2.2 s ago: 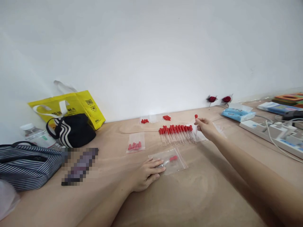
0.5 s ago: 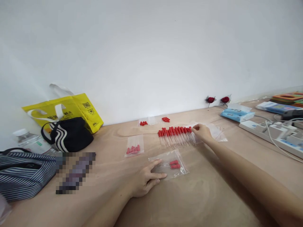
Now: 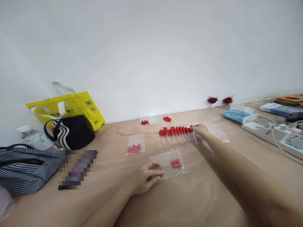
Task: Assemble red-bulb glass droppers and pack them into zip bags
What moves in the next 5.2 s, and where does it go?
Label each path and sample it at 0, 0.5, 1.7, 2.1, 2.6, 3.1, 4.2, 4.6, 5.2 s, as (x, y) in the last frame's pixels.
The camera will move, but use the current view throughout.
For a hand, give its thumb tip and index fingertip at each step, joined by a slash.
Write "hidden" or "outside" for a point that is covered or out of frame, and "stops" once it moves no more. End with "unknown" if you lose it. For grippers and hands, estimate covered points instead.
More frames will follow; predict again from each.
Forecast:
red-bulb glass dropper: (194, 134) (192, 144) (169, 162) (169, 162) (169, 162) (169, 162) hidden hidden hidden
red-bulb glass dropper: hidden hidden hidden (196, 134) (194, 132) (191, 142) (169, 159) (168, 157) (166, 158)
left hand: (159, 178)/(165, 174) (158, 178)/(161, 160) (159, 176)/(163, 165) (159, 176)/(154, 172) (159, 177)/(163, 168) (159, 176)/(163, 166) (158, 176)/(161, 160) (159, 175)/(162, 162) (158, 175)/(163, 166)
right hand: (191, 129)/(191, 130) (194, 137)/(195, 135) (180, 150)/(178, 154) (193, 131)/(193, 131) (190, 129)/(191, 128) (192, 138)/(195, 135) (176, 154)/(176, 155) (178, 150)/(178, 150) (192, 134)/(193, 132)

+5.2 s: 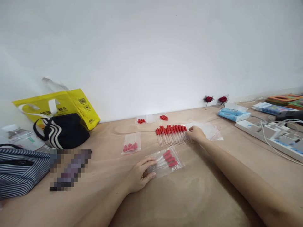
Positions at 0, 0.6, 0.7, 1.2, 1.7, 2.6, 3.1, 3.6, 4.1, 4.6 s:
clear zip bag: (164, 162) (164, 161) (164, 162) (164, 162) (164, 162) (164, 163) (149, 163) (110, 135) (120, 147) (118, 147)
red-bulb glass dropper: (190, 134) (188, 140) (186, 144) (177, 152) (173, 155) hidden hidden hidden hidden hidden
left hand: (154, 174)/(159, 164) (154, 174)/(159, 164) (154, 174)/(159, 164) (154, 173)/(159, 163) (154, 174)/(159, 161) (165, 166)/(161, 150) (152, 160)/(150, 152) (119, 136)/(119, 132) (118, 149)/(122, 146) (148, 164)/(156, 160)
right hand: (188, 133)/(189, 131) (186, 138)/(192, 127) (184, 143)/(191, 133) (184, 143)/(182, 145) (179, 149)/(180, 146) (175, 160)/(174, 146) (176, 156)/(175, 148) (176, 156)/(174, 150) (196, 133)/(197, 132) (205, 132)/(204, 133)

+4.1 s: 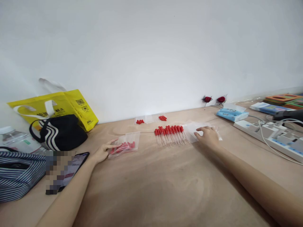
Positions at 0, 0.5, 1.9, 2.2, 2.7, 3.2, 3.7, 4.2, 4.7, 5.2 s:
clear zip bag: hidden (205, 133) (157, 173) (156, 171) (153, 171) (155, 169) (155, 168) (155, 169) (159, 168) (160, 168)
red-bulb glass dropper: hidden hidden (185, 134) (184, 131) (176, 151) (162, 164) (158, 171) stops
red-bulb glass dropper: hidden hidden hidden hidden hidden hidden (183, 134) (184, 134) (184, 149) (170, 160)
left hand: (116, 151)/(120, 147) (146, 166)/(155, 161) (156, 192)/(162, 171) (157, 192)/(159, 168) (157, 188)/(158, 162) (160, 183)/(158, 160) (158, 181)/(157, 162) (155, 179)/(158, 166) (158, 176)/(160, 164) (155, 177)/(159, 162)
right hand: (195, 134)/(196, 133) (204, 132)/(203, 134) (183, 132)/(184, 130) (184, 129)/(184, 122) (179, 146)/(182, 142) (171, 161)/(171, 160) (176, 147)/(174, 150) (183, 133)/(182, 131) (183, 143)/(187, 134) (174, 159)/(173, 153)

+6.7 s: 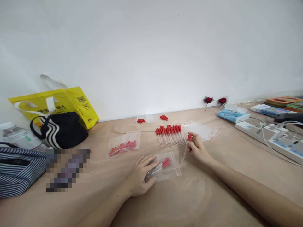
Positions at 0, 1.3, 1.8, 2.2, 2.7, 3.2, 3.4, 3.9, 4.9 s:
red-bulb glass dropper: (187, 145) (162, 164) (162, 165) (162, 165) (162, 165) hidden hidden hidden hidden
red-bulb glass dropper: hidden (182, 134) (182, 134) (185, 141) (182, 148) (169, 158) (164, 162) stops
red-bulb glass dropper: hidden hidden hidden hidden hidden hidden hidden (183, 134) (189, 143)
right hand: (187, 140)/(187, 134) (173, 167)/(178, 168) (181, 133)/(183, 128) (184, 139)/(186, 128) (183, 145)/(186, 145) (170, 158)/(170, 158) (171, 158)/(168, 163) (174, 151)/(175, 154) (190, 136)/(192, 132)

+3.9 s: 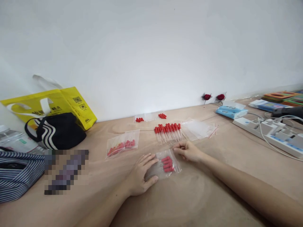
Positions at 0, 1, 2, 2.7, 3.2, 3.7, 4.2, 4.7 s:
red-bulb glass dropper: (181, 132) (187, 141) (181, 146) (169, 157) (161, 160) (160, 158) hidden hidden
left hand: (156, 178)/(159, 161) (154, 177)/(159, 165) (155, 177)/(159, 163) (155, 176)/(159, 162) (154, 176)/(158, 161) (154, 177)/(158, 160) (154, 177)/(159, 161) (146, 166)/(151, 153)
right hand: (173, 150)/(174, 152) (189, 134)/(190, 129) (187, 139)/(189, 137) (172, 157)/(171, 157) (168, 157)/(173, 157) (167, 154)/(169, 156) (173, 149)/(178, 155) (170, 163)/(174, 163)

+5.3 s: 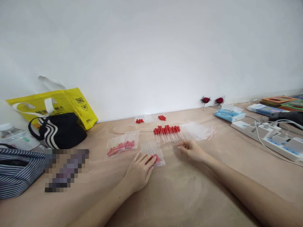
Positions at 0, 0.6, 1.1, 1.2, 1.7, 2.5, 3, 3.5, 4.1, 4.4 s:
clear zip bag: (152, 154) (145, 139) stops
clear zip bag: hidden (195, 132) (168, 139) (156, 156) (138, 164) (160, 167) (162, 167) (161, 166) stops
red-bulb glass dropper: hidden hidden hidden hidden (180, 134) (180, 134) (187, 138) (179, 148) (163, 165) (161, 167)
left hand: (152, 168)/(159, 160) (146, 150)/(150, 145) (153, 158)/(157, 155) (153, 155)/(158, 156) (150, 164)/(153, 161) (164, 179)/(168, 169) (157, 184)/(165, 171) (157, 184)/(165, 171) (159, 183)/(168, 175) (162, 183)/(171, 175)
right hand: (179, 148)/(178, 148) (196, 134)/(202, 134) (178, 151)/(172, 151) (167, 175)/(160, 178) (182, 138)/(181, 137) (180, 135)/(180, 136) (184, 136)/(189, 125) (182, 143)/(181, 142) (171, 164)/(167, 162) (169, 164)/(169, 164)

